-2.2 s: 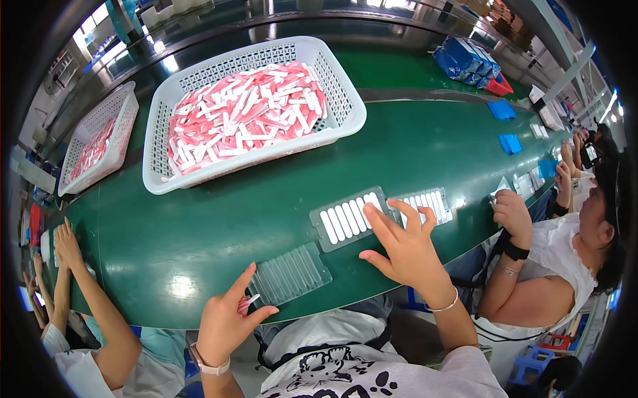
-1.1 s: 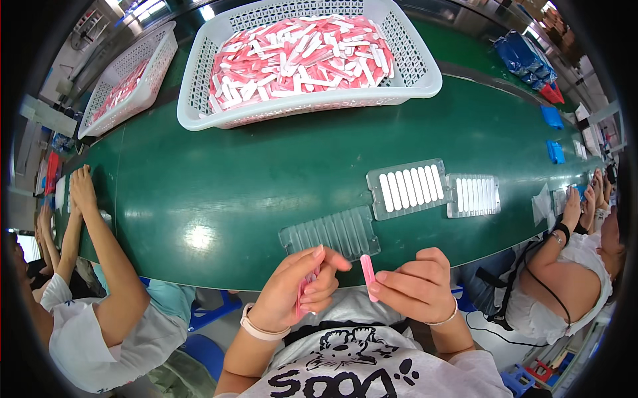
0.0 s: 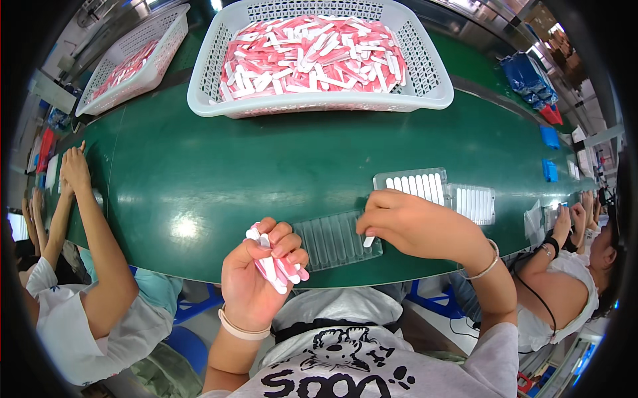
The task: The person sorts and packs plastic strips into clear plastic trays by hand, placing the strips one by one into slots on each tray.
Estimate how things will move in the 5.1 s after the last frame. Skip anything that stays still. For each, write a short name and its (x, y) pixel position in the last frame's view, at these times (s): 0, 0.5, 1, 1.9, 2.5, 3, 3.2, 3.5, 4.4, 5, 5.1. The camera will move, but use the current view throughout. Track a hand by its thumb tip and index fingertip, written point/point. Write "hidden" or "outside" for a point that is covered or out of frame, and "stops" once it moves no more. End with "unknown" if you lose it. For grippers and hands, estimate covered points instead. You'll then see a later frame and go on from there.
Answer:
bunch of pink and white strips: (275, 261) (294, 264) (299, 268) (275, 258) (291, 261) (287, 250) (296, 260) (300, 262) (305, 268) (307, 274) (306, 275)
pink and white plastic strip: hidden hidden (319, 270) (353, 245) (353, 236) stops
left hand: (266, 247)/(258, 233) (306, 253)/(301, 222) (312, 256)/(306, 230) (262, 226)/(281, 218) (298, 242)/(314, 219) (299, 245)/(299, 239) (313, 257)/(311, 258) (322, 261)/(329, 264) (306, 253)/(316, 263) (320, 257)/(337, 276) (322, 261)/(334, 280)
right hand: (376, 235)/(369, 228) (371, 238)/(369, 204) (357, 282)/(340, 281) (370, 232)/(384, 223) (364, 233)/(360, 206) (373, 236)/(363, 204) (353, 243)/(343, 216) (344, 235)/(340, 230) (338, 268)/(332, 253) (354, 248)/(358, 247) (355, 255)/(356, 249)

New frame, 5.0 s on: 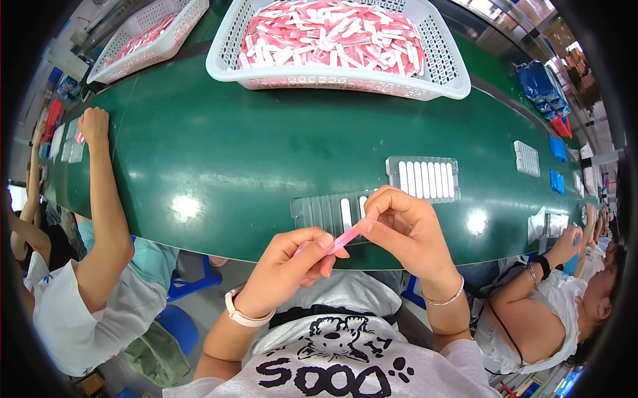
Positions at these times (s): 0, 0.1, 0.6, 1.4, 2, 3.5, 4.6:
bunch of pink and white strips: (311, 251) (310, 252) (309, 257) (308, 257) (303, 237) (289, 235) (291, 236)
pink and white plastic strip: (346, 238) (348, 236) (360, 218) stops
pink and white plastic strip: hidden hidden hidden hidden (347, 197) (338, 223) (338, 220)
left hand: (326, 233)/(341, 256) (328, 238)/(338, 260) (310, 232)/(333, 248) (303, 227)/(331, 217) (310, 234)/(328, 229) (297, 223)/(307, 226) (301, 230)/(294, 230)
right hand: (362, 226)/(366, 226) (362, 233)/(364, 227) (358, 203)/(357, 183) (333, 255)/(336, 233) (367, 201)/(363, 191) (345, 256)/(351, 236) (356, 264)/(356, 228)

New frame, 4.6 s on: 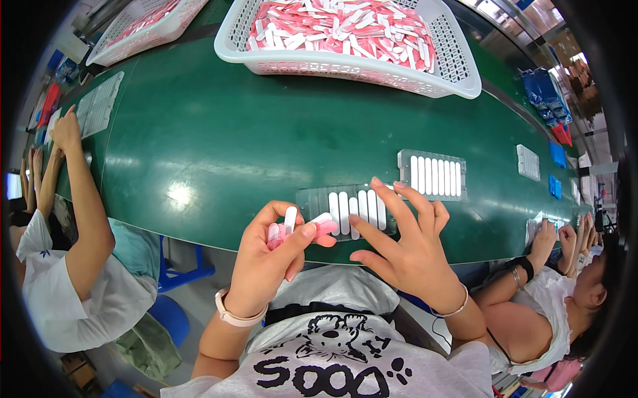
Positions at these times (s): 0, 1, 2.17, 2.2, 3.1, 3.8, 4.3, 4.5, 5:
clear slotted plastic tray: (347, 212) (347, 211) (347, 211) (347, 211) (347, 211) (347, 211) (344, 212) (459, 198) (459, 198)
bunch of pink and white strips: (296, 229) (281, 240) (265, 228) (266, 228) (260, 224) (258, 225) (251, 234) (255, 235) (260, 236)
pink and white plastic strip: hidden (324, 239) (326, 209) (326, 209) (323, 214) stops
pink and white plastic strip: hidden hidden hidden hidden (297, 223) (315, 214) stops
left hand: (307, 223)/(299, 223) (307, 233)/(307, 242) (281, 219)/(291, 218) (282, 219)/(291, 218) (272, 217)/(278, 223) (269, 217)/(273, 225) (260, 224)/(262, 230) (269, 225)/(269, 235) (273, 225)/(269, 236)
right hand: (360, 259)/(362, 222) (363, 250)/(362, 228) (332, 203)/(336, 186) (329, 202)/(333, 182) (326, 218)/(323, 211) (319, 211)/(317, 172) (396, 228)/(395, 208) (347, 252)/(342, 217) (402, 225)/(426, 157)

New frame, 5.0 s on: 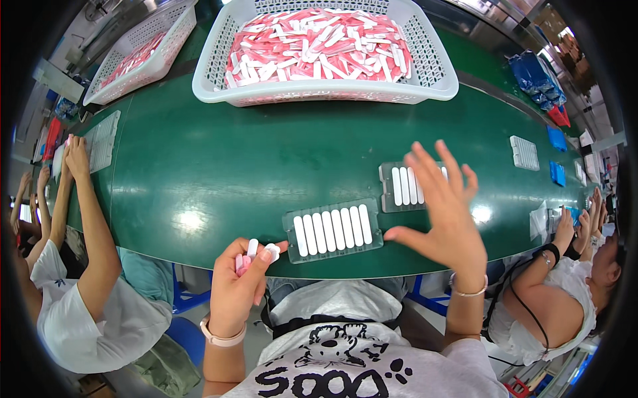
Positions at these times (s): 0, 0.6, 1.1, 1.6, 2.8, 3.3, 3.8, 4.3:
clear slotted plastic tray: (414, 185) (453, 210) (497, 196) stops
clear slotted plastic tray: (524, 152) (524, 152) (516, 151) (412, 180) (366, 212) stops
bunch of pink and white strips: (253, 258) (309, 243) (399, 222) (293, 236) (346, 247) (347, 245) (342, 242) (337, 244)
pink and white plastic strip: hidden hidden hidden hidden (371, 241) (371, 247) (400, 217) (401, 210)
left hand: (264, 247)/(262, 258) (326, 237)/(317, 247) (411, 220)/(399, 230) (297, 218)/(302, 228) (355, 249)/(357, 260) (358, 244)/(362, 259) (347, 244)/(356, 258) (338, 249)/(344, 265)
right hand: (390, 236)/(406, 166) (456, 237)/(466, 177) (521, 173)/(519, 134) (431, 204)/(422, 142) (387, 233)/(379, 230) (387, 247)/(384, 234) (411, 204)/(410, 198) (397, 200)/(408, 182)

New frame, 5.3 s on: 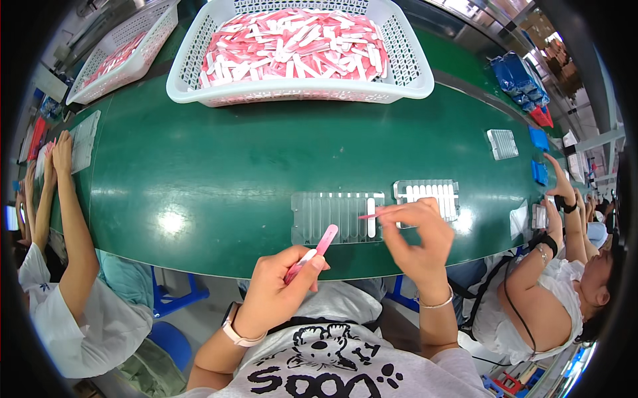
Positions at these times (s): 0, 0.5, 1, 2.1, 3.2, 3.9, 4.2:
bunch of pink and white strips: (309, 258) (309, 256) (313, 277) (293, 256) (304, 253) (291, 271) (281, 273)
pink and white plastic strip: (374, 215) (363, 219) stops
pink and white plastic strip: (325, 242) (326, 240) (342, 260) (344, 218) stops
pink and white plastic strip: hidden hidden hidden hidden hidden (308, 262) (339, 252)
left hand: (319, 260)/(320, 271) (320, 258)/(322, 266) (331, 274)/(331, 280) (287, 244)/(299, 262) (296, 246)/(316, 245) (294, 254)/(323, 251) (286, 251)/(315, 249)
right hand: (389, 223)/(392, 219) (364, 251)/(367, 235) (353, 258)/(355, 243) (363, 250)/(369, 228) (343, 267)/(346, 246) (332, 261)/(327, 254) (360, 242)/(363, 237)

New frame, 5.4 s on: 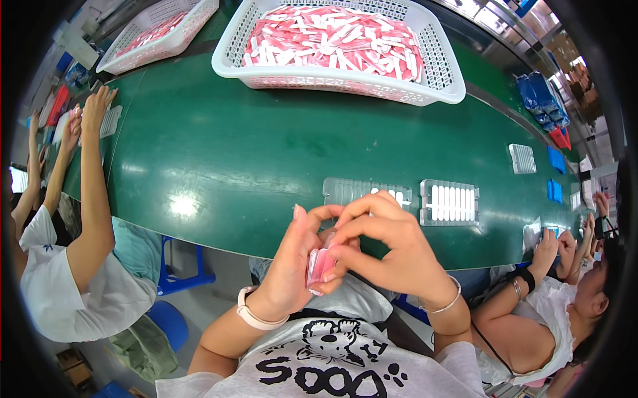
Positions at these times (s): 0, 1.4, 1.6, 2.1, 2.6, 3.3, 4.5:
bunch of pink and white strips: (319, 267) (307, 253) (311, 263) (317, 239) (308, 234) (302, 244) (324, 236)
pink and white plastic strip: hidden hidden hidden (333, 223) (360, 202) (356, 206) (354, 195)
left hand: (290, 202)/(345, 213) (276, 196)/(318, 201) (279, 197)/(324, 202) (323, 223)/(341, 229) (303, 209)/(328, 228) (304, 215)/(313, 231) (326, 225)/(323, 236)
right hand: (340, 253)/(341, 241) (347, 223)/(359, 206) (321, 256)/(333, 245) (348, 214)/(346, 205) (375, 196)/(374, 191) (360, 195)/(363, 179) (352, 230)/(341, 221)

